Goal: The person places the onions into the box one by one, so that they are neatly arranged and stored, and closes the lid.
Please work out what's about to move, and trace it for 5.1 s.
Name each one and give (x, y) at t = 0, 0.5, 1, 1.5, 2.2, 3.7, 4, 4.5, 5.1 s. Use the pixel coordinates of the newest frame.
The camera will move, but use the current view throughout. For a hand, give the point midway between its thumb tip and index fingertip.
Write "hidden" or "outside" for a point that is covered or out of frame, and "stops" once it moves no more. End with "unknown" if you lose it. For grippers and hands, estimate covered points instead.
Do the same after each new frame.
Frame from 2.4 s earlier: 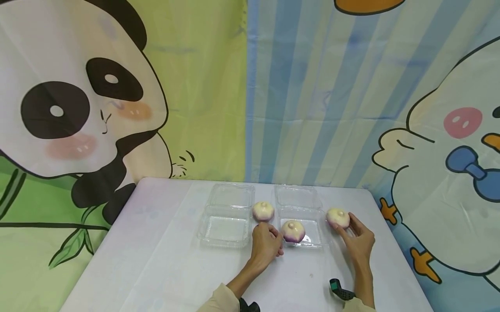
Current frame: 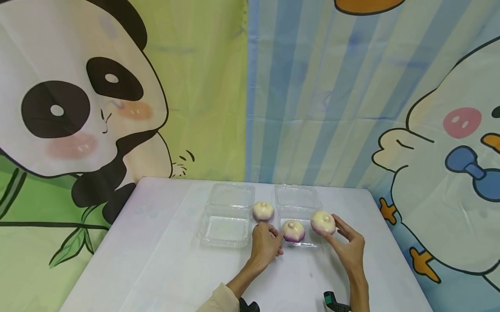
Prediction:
white and purple onion: (323, 223) (320, 226) (316, 228) (315, 229) (315, 229) (311, 232) stops
right hand: (327, 225) (324, 228) (320, 231) (320, 230) (320, 230) (314, 234) (317, 231) (320, 228) (327, 213)

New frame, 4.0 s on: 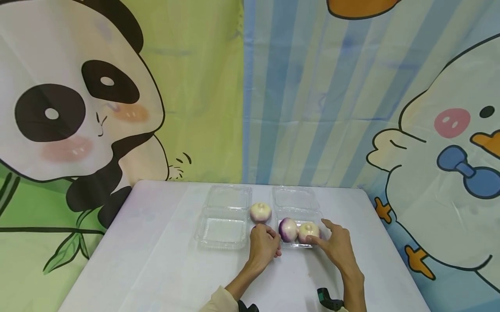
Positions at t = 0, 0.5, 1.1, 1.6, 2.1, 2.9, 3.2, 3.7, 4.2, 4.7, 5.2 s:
clear plastic clamshell box: (298, 218) (298, 218) (298, 218) (298, 218) (299, 218) (300, 222) (300, 226) stops
right hand: (314, 231) (318, 227) (323, 213) (321, 206) (326, 202) (329, 206) (327, 208) (324, 211) (324, 212) (324, 212) (331, 214)

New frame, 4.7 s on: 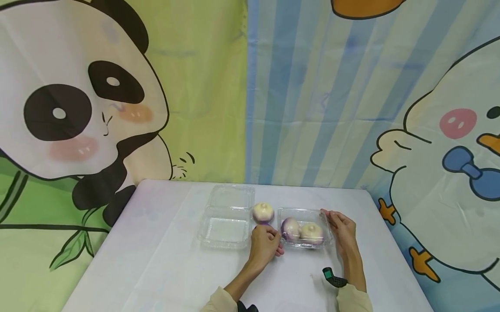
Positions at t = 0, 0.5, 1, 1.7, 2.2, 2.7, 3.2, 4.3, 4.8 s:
right hand: (327, 213) (335, 215) (333, 229) (330, 242) stops

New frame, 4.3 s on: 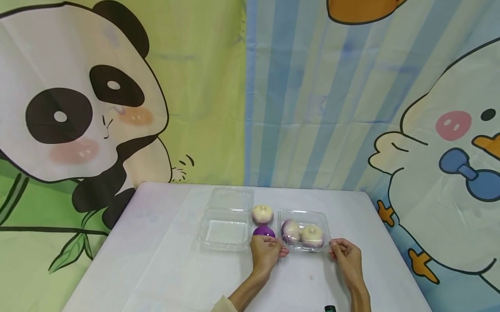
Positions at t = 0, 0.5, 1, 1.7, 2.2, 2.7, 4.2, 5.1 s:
white and purple onion: (312, 236) (312, 236) (312, 236) (318, 233) (342, 233) (347, 239) stops
white and purple onion: (291, 231) (291, 231) (291, 231) (298, 225) (329, 215) (342, 220) stops
clear plastic clamshell box: (304, 231) (303, 230) (304, 230) (310, 226) (340, 222) (350, 229) stops
left hand: (280, 244) (280, 244) (280, 242) (279, 241) (279, 242) (278, 241) (237, 216) (194, 221)
right hand: (331, 243) (331, 243) (331, 243) (336, 243) (349, 246) (343, 249) (337, 253) (336, 252)

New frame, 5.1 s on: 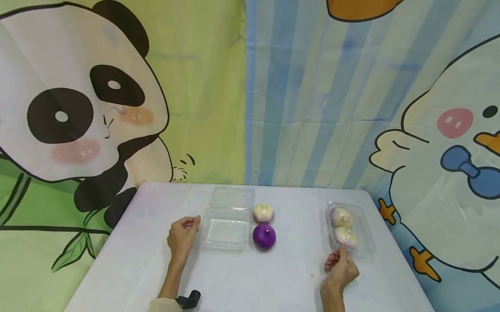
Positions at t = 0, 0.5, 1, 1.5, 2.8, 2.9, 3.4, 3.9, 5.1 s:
right hand: (337, 250) (333, 248) (312, 237) (295, 235) (269, 237) stops

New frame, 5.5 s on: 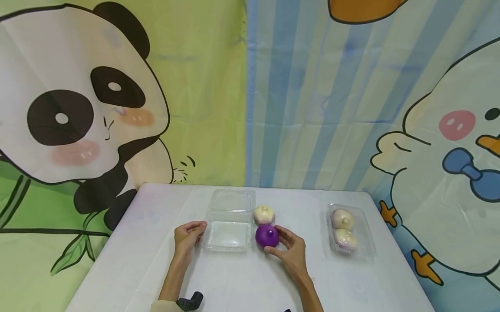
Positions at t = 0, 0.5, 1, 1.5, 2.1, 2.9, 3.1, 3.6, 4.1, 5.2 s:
dark purple onion: (267, 236) (268, 235) (269, 234) (269, 233) (267, 232) (263, 231) (262, 230) (260, 229) (256, 228) (243, 227)
right hand: (269, 238) (270, 237) (271, 235) (271, 235) (269, 234) (264, 232) (264, 232) (262, 230) (257, 228) (244, 227)

